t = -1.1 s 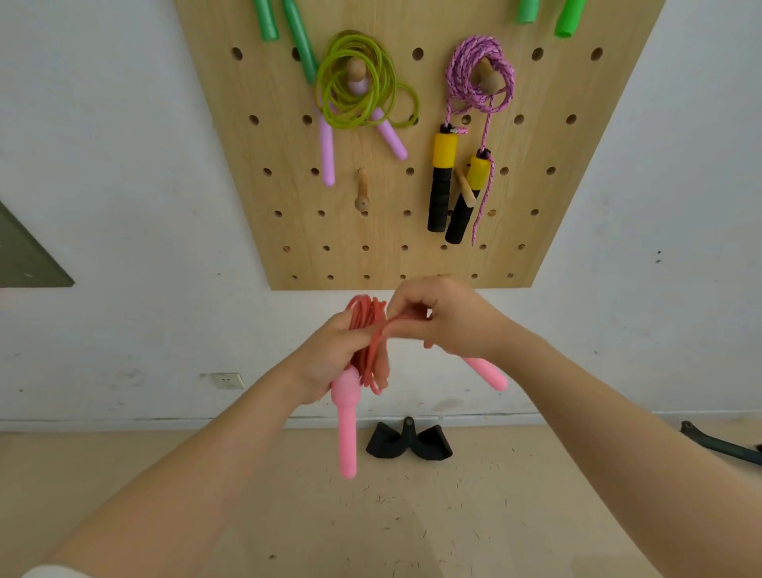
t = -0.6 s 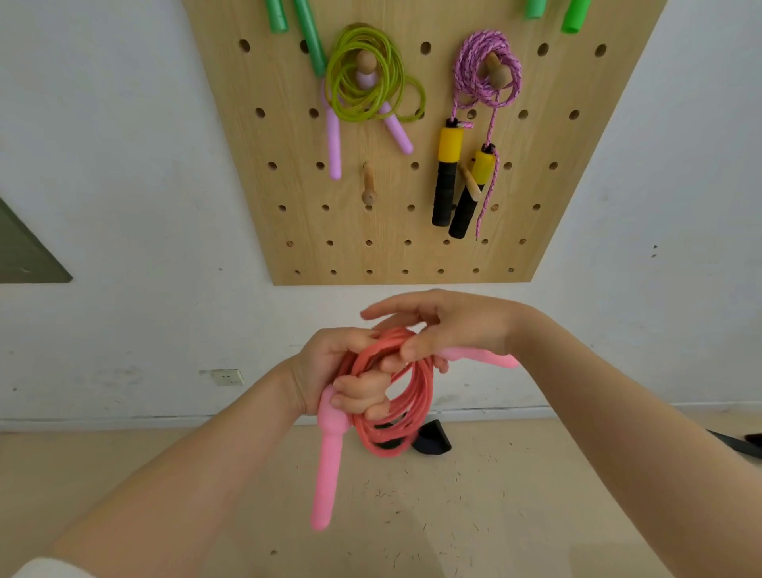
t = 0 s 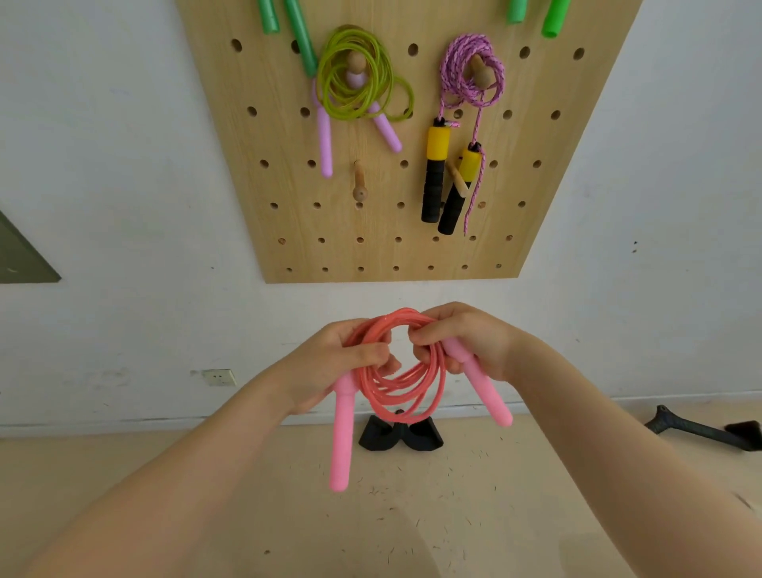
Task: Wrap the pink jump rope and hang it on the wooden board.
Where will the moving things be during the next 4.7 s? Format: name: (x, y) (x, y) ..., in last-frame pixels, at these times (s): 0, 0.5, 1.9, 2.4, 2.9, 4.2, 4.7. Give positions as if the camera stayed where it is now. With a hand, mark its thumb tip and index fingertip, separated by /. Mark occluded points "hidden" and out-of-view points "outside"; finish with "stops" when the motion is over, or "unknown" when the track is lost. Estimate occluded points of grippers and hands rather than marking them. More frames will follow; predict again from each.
pink jump rope: (399, 365) (368, 381) (315, 382) (337, 364) (336, 360) (168, 281) (58, 201)
left hand: (395, 356)/(388, 350) (363, 353)/(360, 367) (303, 349)/(306, 352) (326, 326)/(335, 333) (335, 335)/(338, 331) (124, 252)/(134, 253) outside/(10, 183)
right hand: (408, 345)/(419, 353) (416, 368)/(417, 360) (311, 332)/(308, 327) (340, 277)/(308, 334) (350, 275)/(372, 322) (178, 265)/(154, 244) (56, 179)/(5, 155)

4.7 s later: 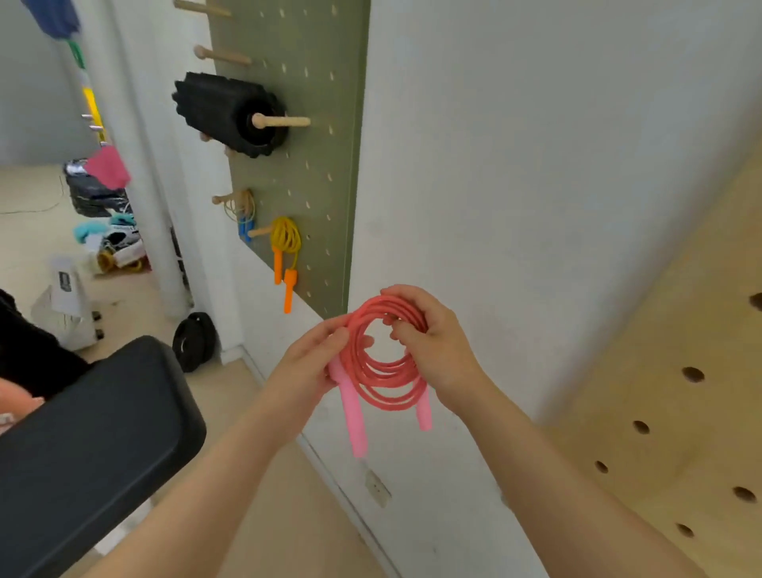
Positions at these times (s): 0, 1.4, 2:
pink jump rope: (386, 354) (265, 133) (297, 140)
left hand: (346, 329)/(365, 316) (248, 120)/(255, 112) (290, 110)/(297, 102)
right hand: (399, 331)/(380, 297) (259, 110)/(263, 88) (300, 115)/(292, 94)

